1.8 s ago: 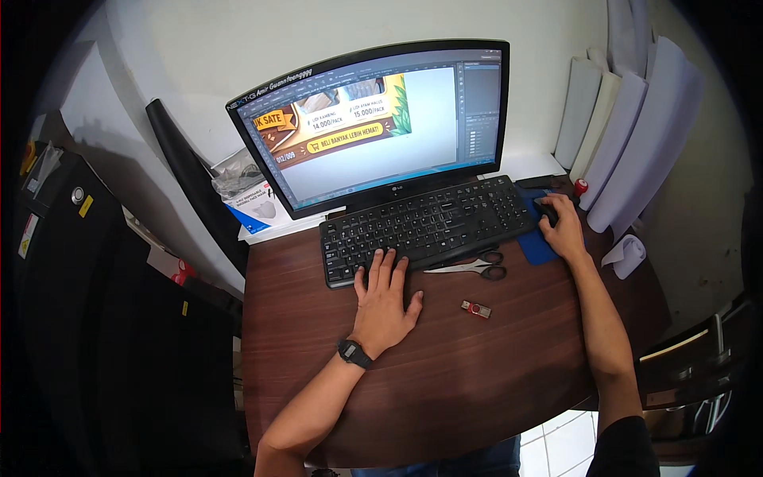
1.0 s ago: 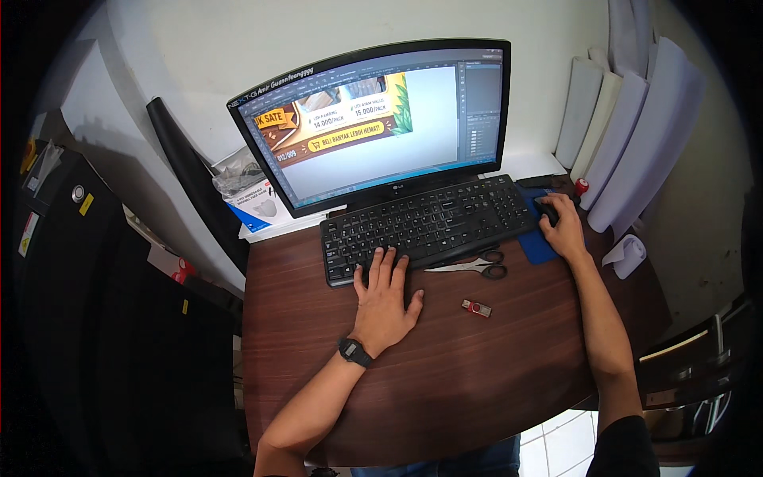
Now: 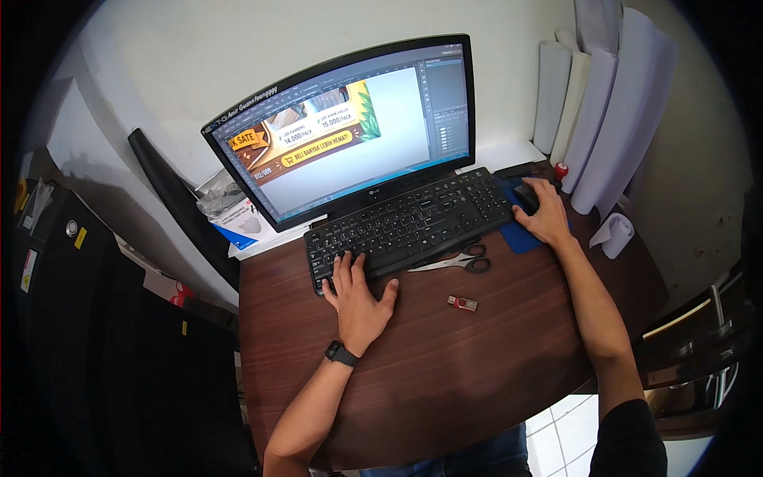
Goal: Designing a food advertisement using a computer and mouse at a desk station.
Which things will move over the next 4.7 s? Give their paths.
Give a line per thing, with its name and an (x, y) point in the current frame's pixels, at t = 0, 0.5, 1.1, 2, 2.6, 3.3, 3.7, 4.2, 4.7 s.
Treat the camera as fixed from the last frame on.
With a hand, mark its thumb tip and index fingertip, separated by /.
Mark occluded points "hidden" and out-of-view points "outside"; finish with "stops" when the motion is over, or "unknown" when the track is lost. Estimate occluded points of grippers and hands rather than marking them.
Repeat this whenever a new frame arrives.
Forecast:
left hand: (391, 283)/(360, 256) (381, 276)/(344, 249) (386, 284)/(373, 237) (383, 284)/(350, 258) (389, 273)/(365, 247) (383, 263)/(358, 248) stops
right hand: (518, 207)/(526, 179) (522, 194)/(530, 170) (519, 191)/(529, 171) (515, 201)/(515, 187) (521, 201)/(520, 189) stops

